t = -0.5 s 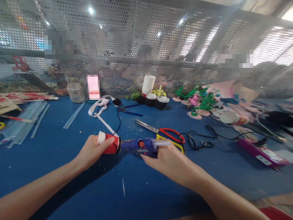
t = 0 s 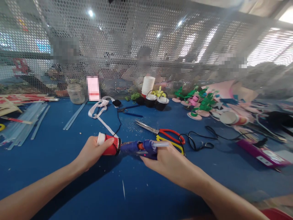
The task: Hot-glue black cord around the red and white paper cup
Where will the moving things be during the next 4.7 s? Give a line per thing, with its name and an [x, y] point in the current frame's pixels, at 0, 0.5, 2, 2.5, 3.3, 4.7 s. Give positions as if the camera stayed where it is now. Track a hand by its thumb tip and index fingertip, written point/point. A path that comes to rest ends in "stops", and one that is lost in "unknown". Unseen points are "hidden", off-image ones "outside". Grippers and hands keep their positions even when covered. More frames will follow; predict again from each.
blue hot glue gun: [144, 148] [143, 139] hidden [156, 123] stops
black cord: [117, 131] [117, 131] [116, 130] [115, 130] [123, 134] [121, 135]
left hand: [114, 140]/[110, 149] [115, 142]/[106, 153] [116, 142]/[108, 153] [118, 148]/[107, 158] [115, 144]/[113, 155] [112, 141]/[113, 150]
right hand: [145, 155]/[149, 160] [144, 145]/[146, 149] [130, 122]/[132, 126] [113, 139]/[115, 143] [123, 130]/[119, 129] [120, 136]/[118, 136]

